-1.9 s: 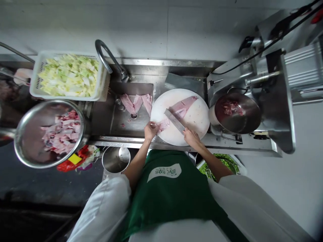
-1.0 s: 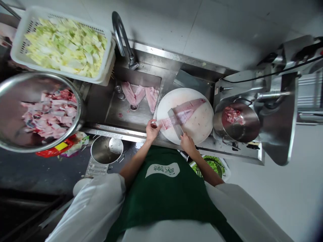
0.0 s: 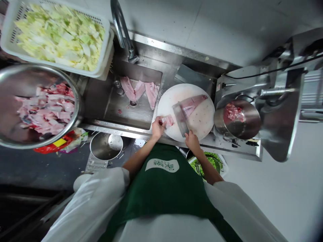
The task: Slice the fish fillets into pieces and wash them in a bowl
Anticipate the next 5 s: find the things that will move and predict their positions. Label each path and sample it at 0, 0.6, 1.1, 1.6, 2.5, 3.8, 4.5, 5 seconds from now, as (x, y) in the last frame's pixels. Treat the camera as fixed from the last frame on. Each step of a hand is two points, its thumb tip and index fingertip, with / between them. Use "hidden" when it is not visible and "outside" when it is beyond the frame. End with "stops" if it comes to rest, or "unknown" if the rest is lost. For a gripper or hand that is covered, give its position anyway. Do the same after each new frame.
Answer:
steel cleaver: (181, 120) (177, 100) (173, 124) (170, 112) (171, 126) (172, 120) (176, 121) (201, 136)
short pink fish section: (167, 121) (168, 122) (166, 123) (166, 123) (164, 123) (170, 122) (180, 121) (217, 117)
left hand: (165, 123)/(161, 120) (150, 124)/(149, 125) (169, 126)/(169, 124) (160, 125)/(159, 125) (166, 125)/(167, 124) (167, 123)/(168, 122) (169, 121)/(170, 120) (183, 112)/(180, 104)
right hand: (186, 136)/(186, 136) (178, 123)/(179, 122) (178, 137)/(178, 137) (176, 130)/(177, 128) (175, 137)/(174, 135) (176, 134)/(176, 133) (182, 136)/(182, 136) (203, 151)/(203, 150)

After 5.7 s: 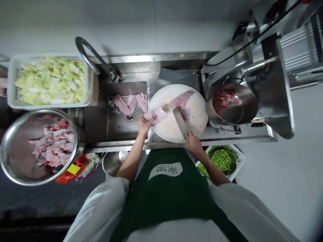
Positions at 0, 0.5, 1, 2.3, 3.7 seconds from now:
steel cleaver: (181, 124) (167, 93) (168, 104) (166, 126) (168, 121)
pale pink fish slab: (158, 115) (161, 124) (161, 124) (159, 130) (164, 123)
left hand: (156, 117)/(149, 117) (158, 125)/(154, 127) (158, 127)/(153, 128) (161, 135)/(160, 130) (166, 126)/(168, 125)
right hand: (187, 137)/(188, 137) (174, 118)/(176, 116) (174, 122)/(176, 120) (171, 138)/(172, 136) (176, 136)/(174, 133)

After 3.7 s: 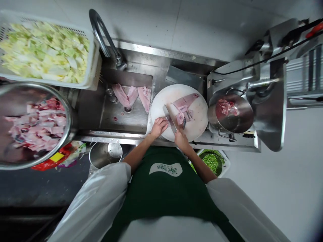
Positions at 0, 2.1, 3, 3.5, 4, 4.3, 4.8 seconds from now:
steel cleaver: (170, 120) (171, 123) (174, 122) (167, 113) (164, 111) (169, 125) (162, 113)
left hand: (168, 124)/(169, 124) (185, 100)/(182, 97) (163, 125)/(164, 123) (161, 126)/(162, 124) (151, 122)/(153, 121) (163, 126)/(164, 124) (160, 126)/(161, 125)
right hand: (176, 135)/(174, 132) (176, 136)/(175, 134) (179, 134)/(178, 133) (170, 128)/(171, 126) (169, 126)/(170, 124) (173, 137)/(174, 136) (164, 128)/(165, 126)

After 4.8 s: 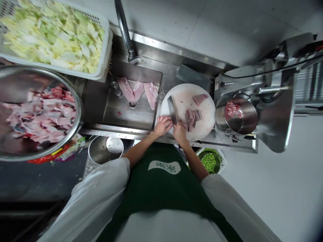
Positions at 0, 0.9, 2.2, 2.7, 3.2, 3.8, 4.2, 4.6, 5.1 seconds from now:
steel cleaver: (173, 111) (212, 115) (129, 113) (88, 101) (187, 118) (196, 124) (199, 124) (202, 124) (203, 131)
long tapered fish fillet: (200, 99) (200, 99) (200, 99) (200, 99) (200, 99) (200, 99) (200, 99) (200, 99) (193, 106)
bunch of sliced fish pieces: (193, 118) (190, 120) (117, 100) (29, 119) hidden hidden hidden hidden hidden
small fish scrap: hidden hidden (173, 107) (173, 107) (173, 107) (165, 103) hidden hidden hidden
left hand: (170, 124)/(171, 123) (182, 131)/(185, 118) (124, 108)/(117, 99) outside/(1, 112) (58, 99)/(60, 94) (166, 107)/(168, 104) (108, 103)/(103, 96) (146, 89)/(147, 88) unknown
right hand: (174, 126)/(174, 125) (209, 127)/(210, 129) (129, 123)/(130, 123) (98, 117)/(105, 117) (183, 131)/(185, 133) (197, 137)/(196, 139) unknown

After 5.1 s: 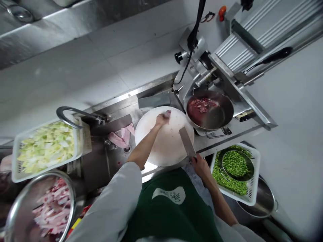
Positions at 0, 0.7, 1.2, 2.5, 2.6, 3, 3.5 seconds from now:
steel cleaver: (187, 143) (158, 135) (160, 140) (154, 136) (153, 133) (142, 111) (161, 136)
long tapered fish fillet: (156, 130) (153, 143) (154, 142) (151, 146) (152, 145) (152, 140) (151, 141)
right hand: (193, 158)/(192, 158) (165, 151)/(166, 150) (165, 153)/(166, 153) (159, 150)/(161, 150) (156, 145)/(158, 144) (149, 122)/(150, 122) (165, 151)/(167, 150)

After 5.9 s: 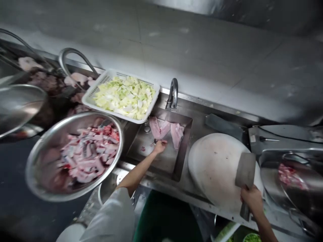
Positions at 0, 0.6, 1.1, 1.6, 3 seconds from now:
steel cleaver: (246, 172) (246, 171) (245, 170) (248, 167) (227, 161)
broad pink fish fillet: (177, 134) (177, 130) (175, 138) (216, 170) (212, 170)
left hand: (168, 140)/(167, 144) (181, 131)/(180, 133) (179, 133)/(174, 132) (217, 179)/(213, 173) (218, 165)/(218, 166)

